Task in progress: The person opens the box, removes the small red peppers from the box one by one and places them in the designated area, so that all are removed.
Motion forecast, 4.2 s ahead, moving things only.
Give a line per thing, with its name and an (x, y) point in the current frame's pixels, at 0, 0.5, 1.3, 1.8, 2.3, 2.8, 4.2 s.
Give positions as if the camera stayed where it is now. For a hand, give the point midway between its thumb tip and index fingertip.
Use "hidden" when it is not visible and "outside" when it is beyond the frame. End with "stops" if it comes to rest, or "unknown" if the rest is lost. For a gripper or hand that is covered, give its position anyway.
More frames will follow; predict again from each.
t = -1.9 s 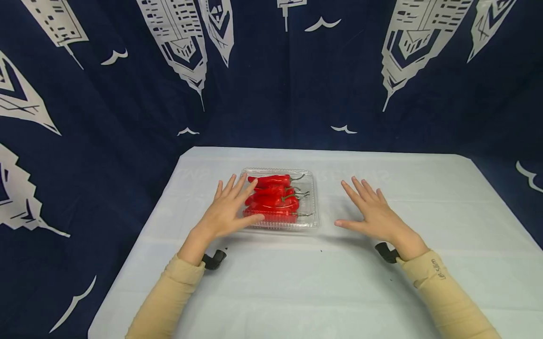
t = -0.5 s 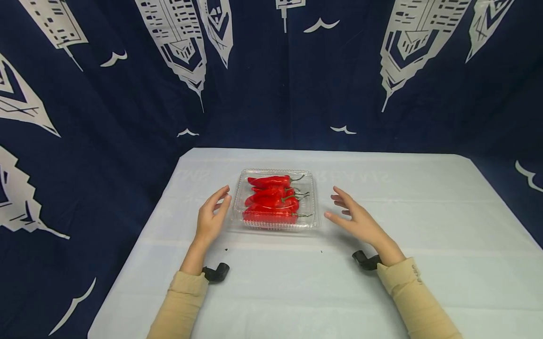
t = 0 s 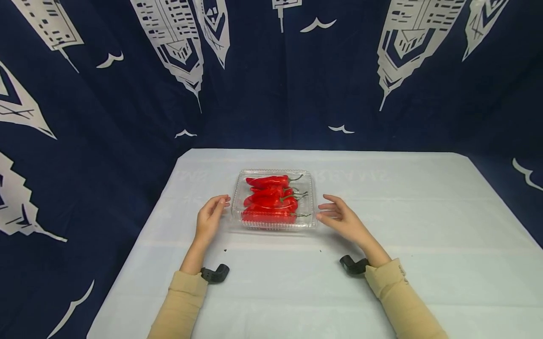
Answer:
left hand: (232, 199) (234, 204) (237, 211) stops
right hand: (326, 205) (321, 212) (320, 218) (320, 219) (320, 219) (319, 219) (316, 224)

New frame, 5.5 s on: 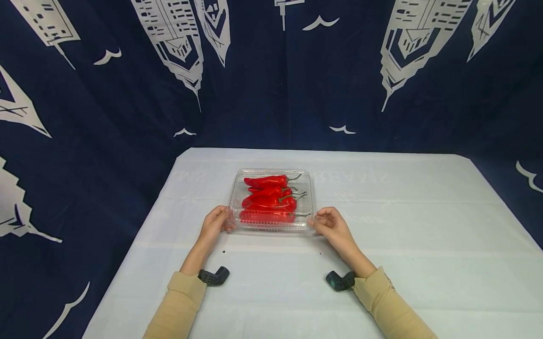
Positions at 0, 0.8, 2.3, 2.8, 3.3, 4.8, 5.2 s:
clear plastic hinged box lid: (271, 197) (271, 194) (270, 174) (271, 169) (271, 162) (274, 143) (275, 140)
right hand: (319, 218) (320, 215) (322, 184) (321, 177) (320, 173) (319, 162) (319, 161)

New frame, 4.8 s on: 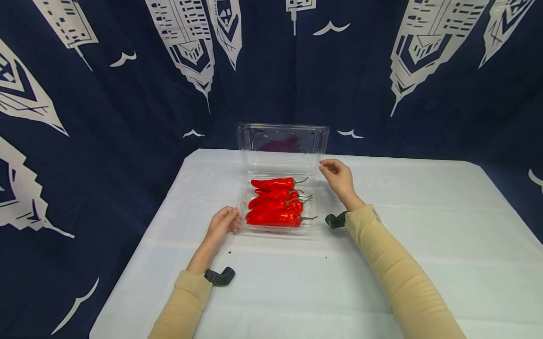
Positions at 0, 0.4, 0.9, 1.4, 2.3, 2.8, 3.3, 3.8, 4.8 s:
right hand: (327, 165) (326, 165) (324, 166) (325, 167) (331, 166) (326, 167) (312, 182) (303, 195) (295, 208)

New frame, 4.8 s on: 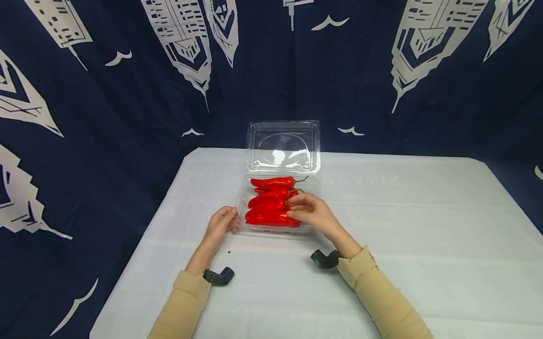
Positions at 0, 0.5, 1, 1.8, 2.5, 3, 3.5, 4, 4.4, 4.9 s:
small red pepper: (272, 217) (272, 217) (272, 217) (272, 217) (276, 212) (281, 203) (299, 190) (314, 180) (328, 176) (343, 180)
right hand: (295, 208) (293, 212) (292, 216) (293, 217) (299, 207) (308, 198) (325, 185) (340, 178) (352, 172) (365, 170)

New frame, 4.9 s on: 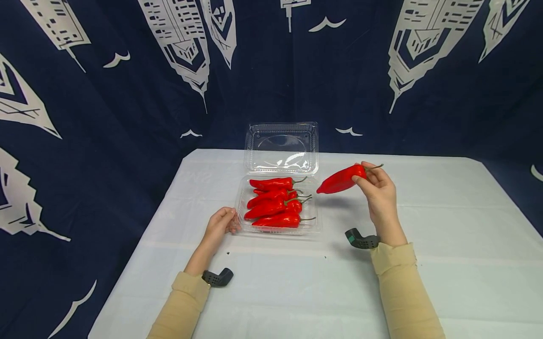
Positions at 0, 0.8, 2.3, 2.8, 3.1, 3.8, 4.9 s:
small red pepper: (341, 180) (348, 189) (341, 199) (341, 201) (339, 201) (336, 200) (334, 197)
right hand: (363, 170) (362, 171) (351, 183) stops

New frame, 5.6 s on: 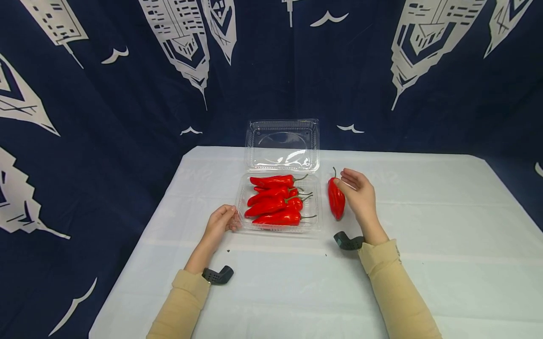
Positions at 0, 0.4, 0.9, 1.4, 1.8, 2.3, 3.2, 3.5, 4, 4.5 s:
right hand: (346, 175) (334, 176) (316, 184) (304, 193) (298, 197) (291, 205) (286, 211) (286, 212) (286, 210) (291, 204)

